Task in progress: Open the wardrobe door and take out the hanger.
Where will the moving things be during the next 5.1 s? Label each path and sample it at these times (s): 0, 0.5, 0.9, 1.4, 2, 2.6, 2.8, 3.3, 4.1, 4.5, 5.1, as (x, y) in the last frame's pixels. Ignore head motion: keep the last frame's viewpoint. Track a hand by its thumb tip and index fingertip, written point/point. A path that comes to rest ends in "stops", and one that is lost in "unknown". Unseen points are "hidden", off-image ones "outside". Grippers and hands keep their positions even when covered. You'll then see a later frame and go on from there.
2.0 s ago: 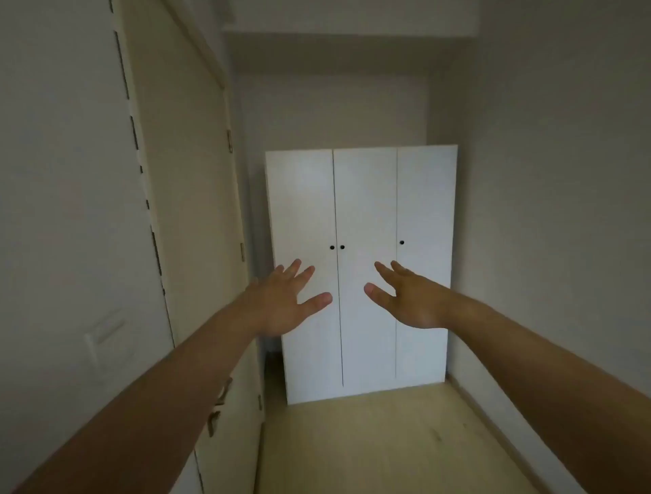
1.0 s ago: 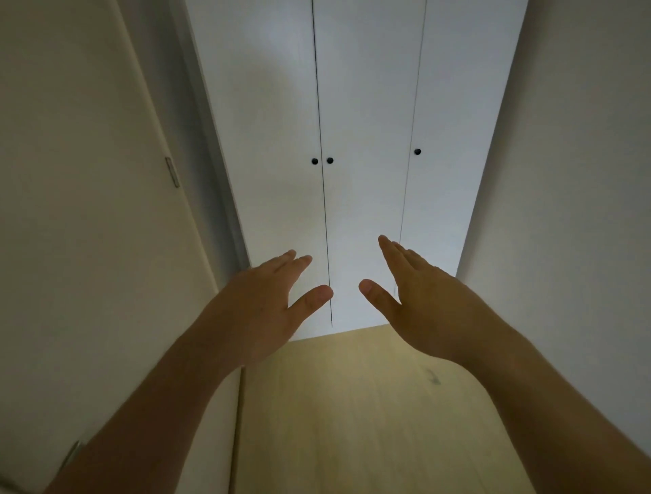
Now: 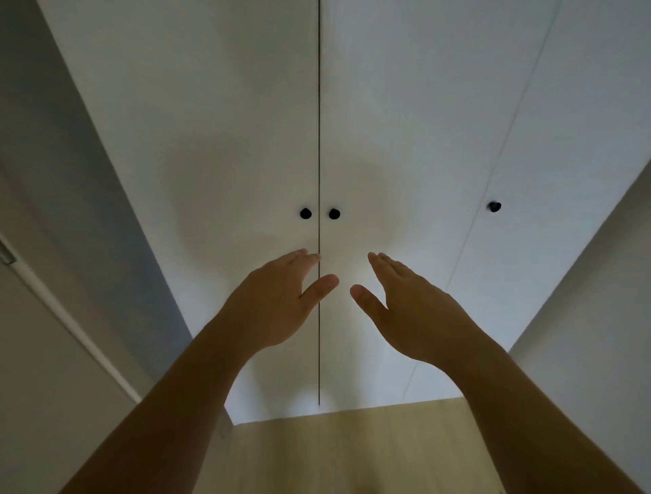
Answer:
white wardrobe door with black knob: (224, 183) (224, 183) (224, 183) (215, 188) (225, 214) (155, 253) (136, 265) (51, 242) (42, 243) stops
left hand: (332, 276)/(318, 252) (342, 225)/(321, 216) (326, 219)/(314, 207) (310, 226)/(310, 211) (271, 255)/(280, 247) (186, 320)/(190, 313) (134, 349)/(150, 329) (11, 403)/(3, 369) (34, 337)/(31, 323) (246, 225)/(252, 219) (318, 195)/(329, 199)
right hand: (353, 285)/(369, 247) (361, 229)/(354, 207) (352, 228)/(342, 203) (343, 230)/(337, 210) (300, 248)/(297, 257) (233, 307)/(223, 309) (188, 332)/(165, 331) (59, 373)/(25, 363) (91, 334)/(63, 323) (277, 225)/(274, 223) (334, 210)/(327, 210)

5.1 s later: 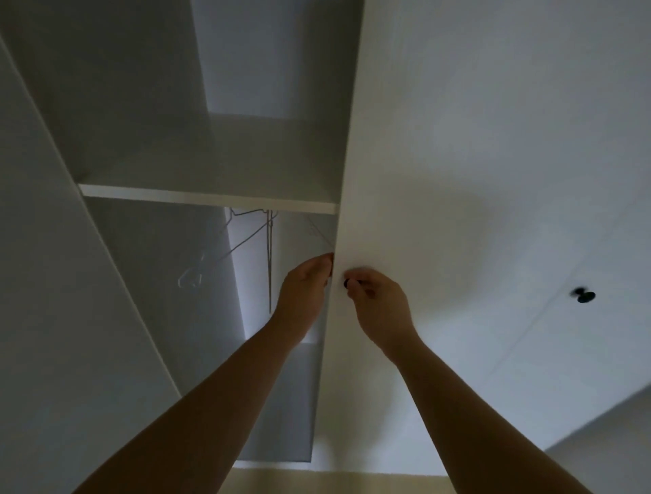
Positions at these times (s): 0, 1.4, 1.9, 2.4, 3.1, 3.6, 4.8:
white wardrobe door with black knob: (458, 234) outside outside (550, 406) stops
pale wire hanger: (270, 260) (270, 260) (270, 260) (270, 260) (270, 260) (270, 260) (279, 241)
left hand: (331, 259)/(347, 265) outside outside outside (200, 283)/(188, 266) (210, 278)/(198, 269) (209, 262)/(215, 273)
right hand: (352, 281)/(342, 278) outside outside outside (275, 366)/(269, 370) (257, 324)/(262, 323) (315, 274)/(331, 260)

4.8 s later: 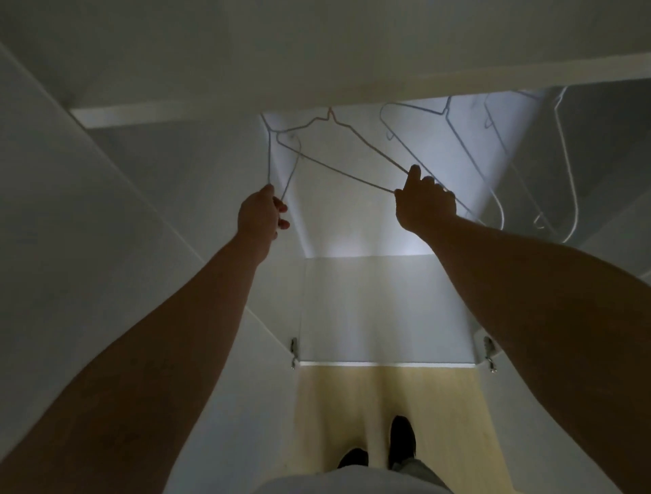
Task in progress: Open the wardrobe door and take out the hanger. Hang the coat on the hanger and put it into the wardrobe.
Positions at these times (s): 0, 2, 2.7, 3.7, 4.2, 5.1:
white wire hanger: (282, 163) (320, 154) (377, 208) outside hidden hidden
pale wire hanger: (348, 153) (444, 159) (415, 151) hidden hidden hidden
left hand: (269, 191)/(279, 206) (321, 184)/(332, 194) (354, 287)/(345, 271) outside unknown
right hand: (399, 191)/(419, 169) (450, 232)/(475, 208) (371, 207)/(382, 199) outside unknown

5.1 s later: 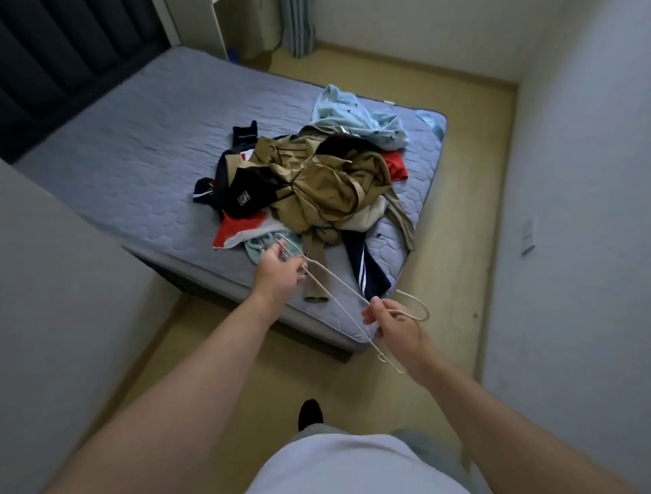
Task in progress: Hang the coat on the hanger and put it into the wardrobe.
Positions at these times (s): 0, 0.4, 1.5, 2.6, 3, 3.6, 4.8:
white wire hanger: (351, 304) (416, 233) (403, 145) (387, 100) (375, 83) (401, 72) (401, 109)
tan and black coat: (310, 183) (310, 183) (314, 171) (332, 139) (344, 142) (348, 150) (337, 211)
left hand: (297, 258)/(288, 244) (370, 208)/(352, 199) (359, 172)/(358, 172) (352, 104)/(342, 97) (366, 73)/(372, 65) outside outside
right hand: (372, 299)/(363, 318) (438, 221)/(440, 243) (400, 146)/(405, 153) (385, 114)/(391, 106) (390, 109)/(389, 97) (414, 95)/(375, 69) (397, 105)/(364, 101)

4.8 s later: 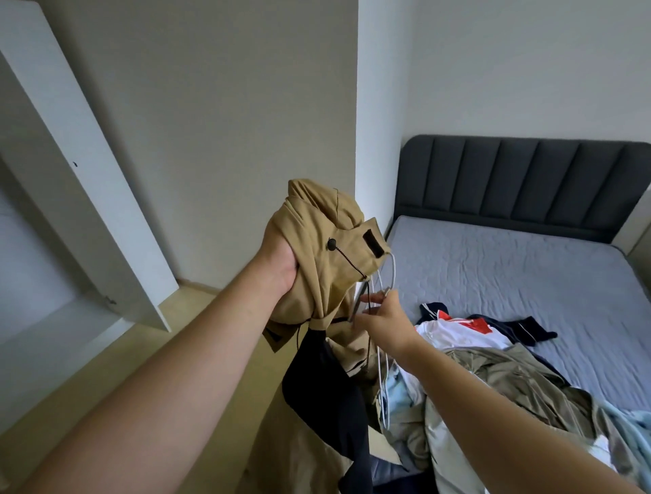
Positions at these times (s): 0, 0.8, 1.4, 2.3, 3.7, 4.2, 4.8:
white wire hanger: (381, 341) (393, 308) (427, 310) (456, 317) (446, 318) (476, 336) (421, 316)
tan and black coat: (320, 341) (345, 366) (372, 368) (399, 386) (369, 378) (372, 379) (340, 392)
left hand: (309, 208)/(326, 214) (294, 316)/(278, 310) (326, 316)/(339, 322) (325, 327)/(331, 314) (303, 319)/(265, 313) (331, 292)/(323, 286) (332, 291)/(330, 292)
right hand: (349, 314)/(366, 300) (372, 294)/(384, 274) (404, 283)/(421, 267) (434, 288)/(446, 277) (427, 289)/(429, 277) (457, 304)/(461, 295) (406, 316)/(415, 330)

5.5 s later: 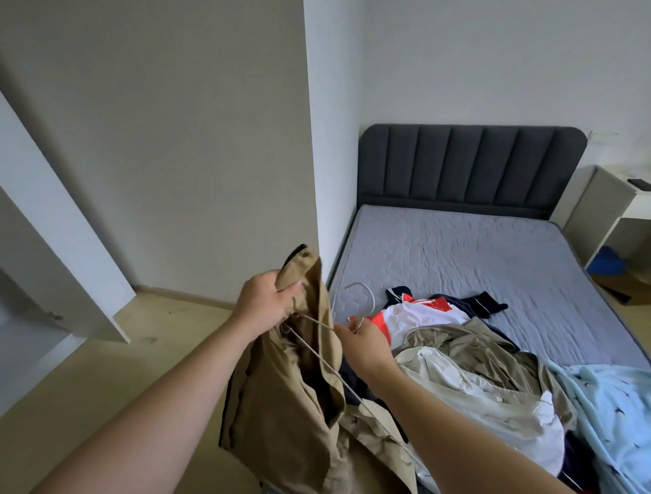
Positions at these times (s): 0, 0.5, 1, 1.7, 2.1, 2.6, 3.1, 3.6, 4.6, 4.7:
white wire hanger: (341, 356) (327, 367) (307, 363) (308, 328) (316, 329) (276, 316) (179, 313) (83, 345) outside outside
tan and black coat: (300, 387) (303, 356) (285, 346) (291, 351) (292, 352) (253, 372) (216, 372) (113, 396) outside outside
left hand: (299, 279)/(295, 292) (339, 274)/(336, 285) (332, 287)/(341, 293) (278, 302)/(274, 246) (274, 286)/(273, 264) (248, 273)/(237, 261) (164, 278)/(95, 301) (66, 313)/(6, 345) outside outside
right hand: (339, 325)/(347, 343) (350, 314)/(337, 321) (333, 270)/(330, 267) (273, 263)/(285, 269) (319, 270)/(296, 273) (329, 317)/(328, 326) (250, 316)/(276, 309) (158, 301)/(185, 293) outside outside

